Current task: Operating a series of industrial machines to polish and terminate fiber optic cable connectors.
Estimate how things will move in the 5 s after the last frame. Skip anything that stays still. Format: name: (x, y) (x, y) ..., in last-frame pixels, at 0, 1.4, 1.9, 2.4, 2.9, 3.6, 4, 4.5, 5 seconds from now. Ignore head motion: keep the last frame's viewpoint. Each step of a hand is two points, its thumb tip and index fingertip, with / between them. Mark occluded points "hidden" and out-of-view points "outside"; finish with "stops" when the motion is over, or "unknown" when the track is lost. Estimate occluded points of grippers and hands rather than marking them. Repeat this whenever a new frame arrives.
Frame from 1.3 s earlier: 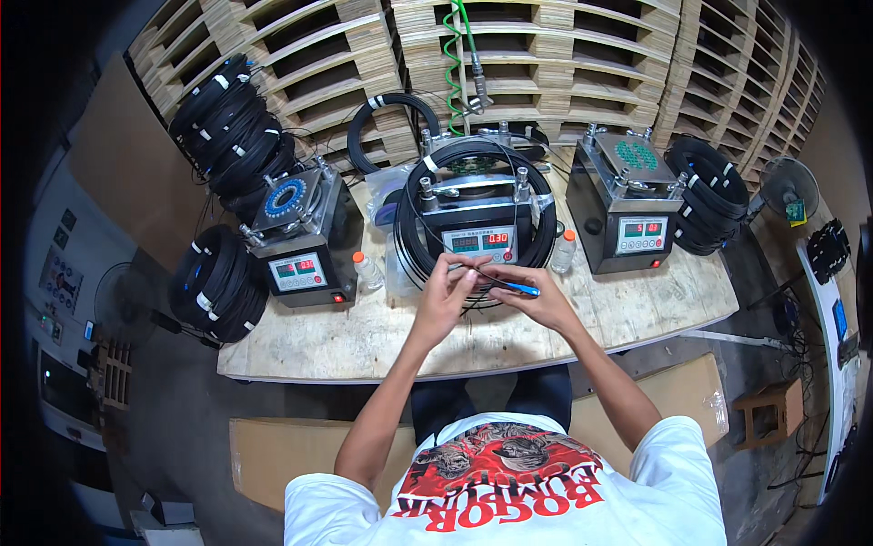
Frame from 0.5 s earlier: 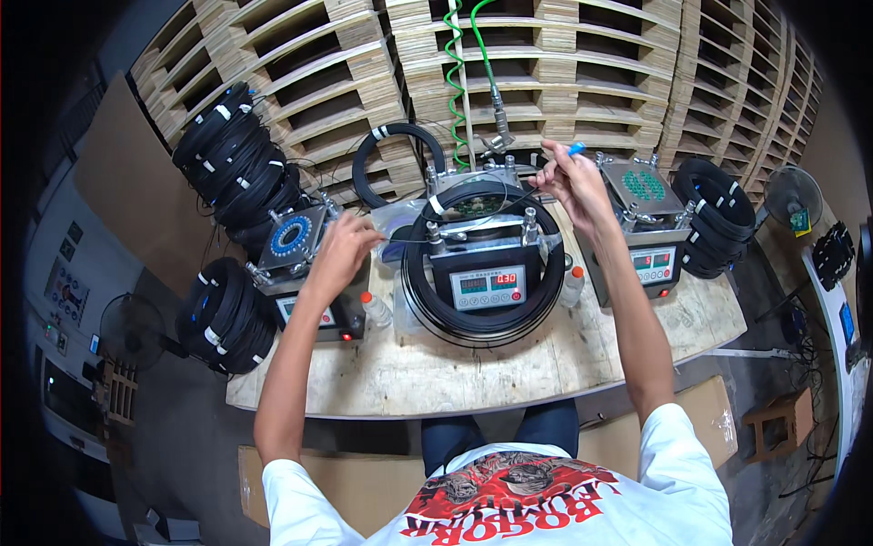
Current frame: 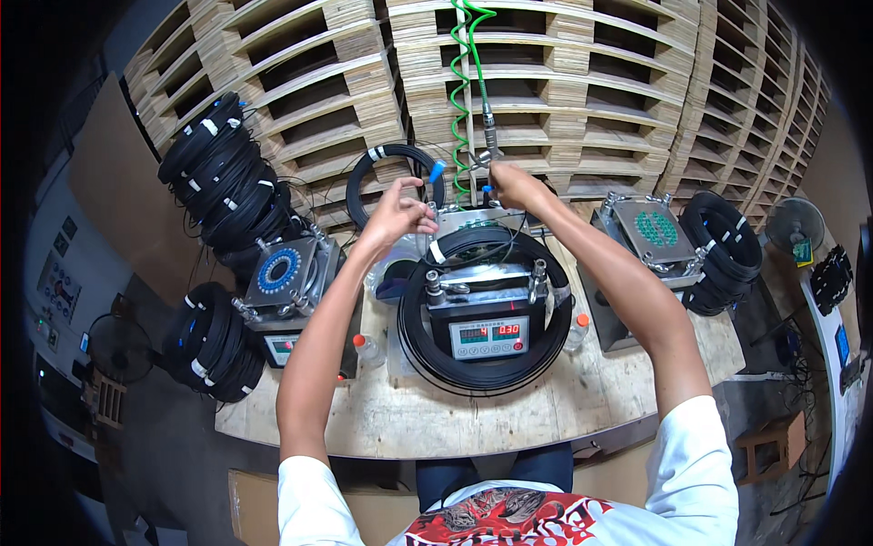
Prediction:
blue fiber connector on black cable: (487, 191) hidden hidden hidden (488, 216) stops
blue fiber connector on black cable: (435, 172) (450, 200) (449, 203) hidden hidden hidden hidden hidden hidden
left hand: (420, 202)/(423, 185) (446, 208)/(440, 205) (451, 211)/(445, 205) (458, 220)/(457, 209) (463, 218)/(468, 212) (477, 213)/(481, 210) (476, 212)/(491, 210) (479, 214)/(499, 212) (481, 215)/(504, 213)
right hand: (498, 190)/(496, 184) (488, 211)/(483, 209) (495, 215)/(484, 208) (492, 218)/(481, 212) (491, 213)/(494, 210) (493, 203)/(505, 189) (507, 191)/(520, 204) (521, 188)/(521, 191) (508, 187)/(514, 196)

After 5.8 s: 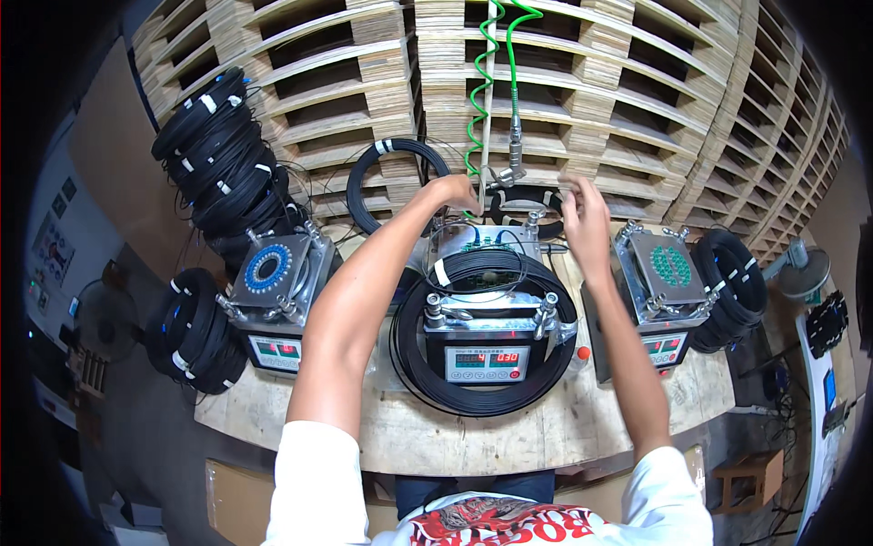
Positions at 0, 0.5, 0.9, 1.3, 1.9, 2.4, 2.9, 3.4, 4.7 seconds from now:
left hand: (481, 217)/(472, 206) (441, 203)/(441, 213) (426, 197)/(431, 200) (425, 202)/(422, 198) (476, 335)/(458, 309) (432, 322)/(431, 310) (420, 316)/(413, 311) (421, 315)/(413, 318) (416, 309)/(411, 285)
right hand: (567, 200)/(564, 184) (557, 292)/(555, 272) (555, 293)/(554, 275) (558, 293)/(557, 277) (554, 297)/(555, 279) (546, 320)/(547, 301) (546, 320)/(548, 300) (536, 318)/(551, 292) (573, 311)/(581, 296)

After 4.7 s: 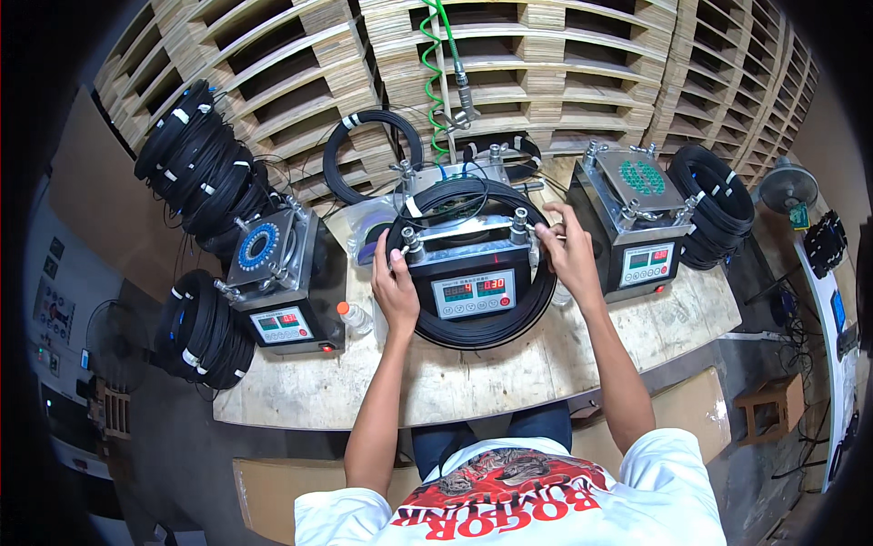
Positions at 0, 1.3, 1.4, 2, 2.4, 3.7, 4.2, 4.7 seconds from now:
left hand: (395, 252)/(388, 234) (396, 250)/(386, 233) (400, 252)/(384, 233) (386, 251)/(387, 237) (386, 250)/(390, 234) (407, 262)/(396, 260) (381, 165)/(387, 178) (401, 171)/(390, 170)
right hand: (542, 226)/(548, 213) (499, 300)/(505, 284) (504, 292)/(510, 281) (551, 210)/(529, 206) (550, 208)/(531, 204) (537, 231)/(545, 229) (513, 135)/(514, 140) (521, 130)/(521, 139)

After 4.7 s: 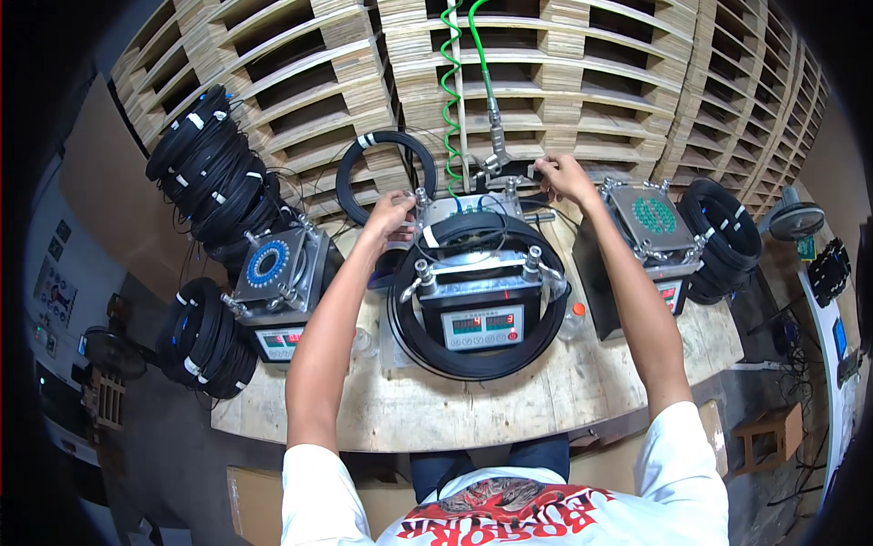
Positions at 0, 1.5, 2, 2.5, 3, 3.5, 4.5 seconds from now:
left hand: (414, 197)/(403, 195) (411, 191)/(396, 190) (412, 197)/(406, 194) (427, 211)/(414, 196) (419, 202)/(410, 193) (414, 211)/(405, 199) (416, 217)/(401, 193)
right hand: (535, 163)/(535, 172) (520, 184)/(511, 186) (527, 184)/(517, 184) (526, 190)/(528, 193) (521, 183)/(516, 186) (518, 187)/(515, 192) (507, 193)/(510, 189)

